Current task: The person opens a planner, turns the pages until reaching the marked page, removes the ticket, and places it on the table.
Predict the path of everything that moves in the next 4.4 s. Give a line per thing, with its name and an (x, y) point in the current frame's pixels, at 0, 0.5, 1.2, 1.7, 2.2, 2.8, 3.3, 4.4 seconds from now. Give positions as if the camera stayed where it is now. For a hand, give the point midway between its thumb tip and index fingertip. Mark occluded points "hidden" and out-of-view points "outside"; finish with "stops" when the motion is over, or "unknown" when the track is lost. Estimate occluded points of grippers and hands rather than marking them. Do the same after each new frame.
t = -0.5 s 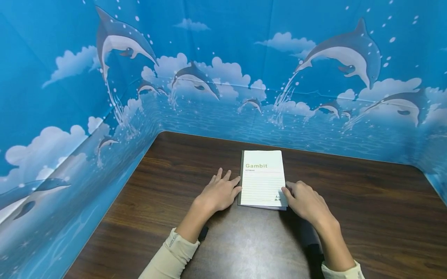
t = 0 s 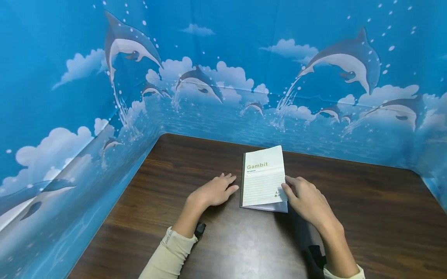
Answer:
white lined notebook: (264, 181) (259, 180) (243, 178) (243, 179) (245, 181) (247, 181) stops
left hand: (232, 182) (215, 175) (190, 174) (194, 183) (195, 187) (198, 186) stops
right hand: (278, 182) (248, 172) (228, 202) (228, 206) (231, 206) (281, 192) (279, 198) (278, 193)

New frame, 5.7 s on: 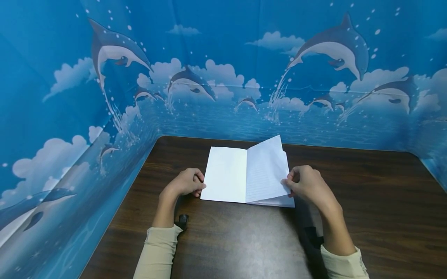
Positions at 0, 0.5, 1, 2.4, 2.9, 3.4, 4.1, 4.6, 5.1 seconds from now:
right hand: (281, 186) (270, 175) (250, 168) (205, 183) (203, 190) (204, 196) (257, 175) (281, 174) (281, 176)

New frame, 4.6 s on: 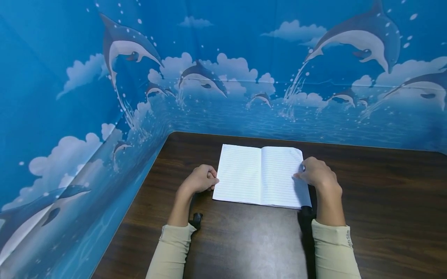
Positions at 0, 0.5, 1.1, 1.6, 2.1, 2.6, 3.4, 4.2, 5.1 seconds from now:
right hand: (295, 174) (294, 176) (296, 174) (294, 172) (300, 172) (300, 169) (278, 149) (230, 150) (215, 166)

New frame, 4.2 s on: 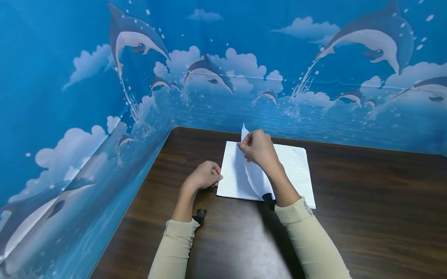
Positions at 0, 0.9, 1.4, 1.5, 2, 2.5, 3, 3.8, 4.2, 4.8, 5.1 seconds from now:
right hand: (235, 147) (219, 164) (218, 168) (219, 169) (247, 161) (290, 157) (293, 158) (300, 161) (300, 160) (302, 154) (298, 145)

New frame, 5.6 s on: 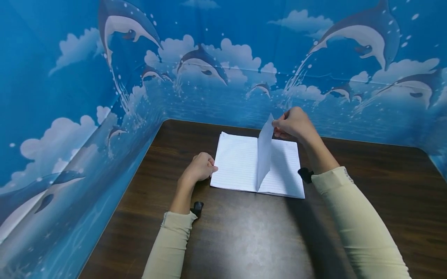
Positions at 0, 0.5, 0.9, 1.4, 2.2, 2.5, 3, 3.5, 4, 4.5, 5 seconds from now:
right hand: (268, 126) (243, 124) (225, 130) (216, 142) (230, 148) (250, 145) (278, 147) (281, 147) (281, 147) (282, 147) (292, 144)

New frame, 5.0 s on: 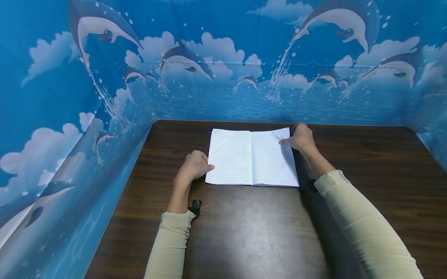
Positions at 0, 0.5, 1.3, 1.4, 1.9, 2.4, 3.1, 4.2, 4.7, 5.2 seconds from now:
right hand: (283, 135) (284, 138) (277, 124) (273, 121) (246, 115) (217, 125) (211, 141) (266, 141) (279, 142) (278, 142)

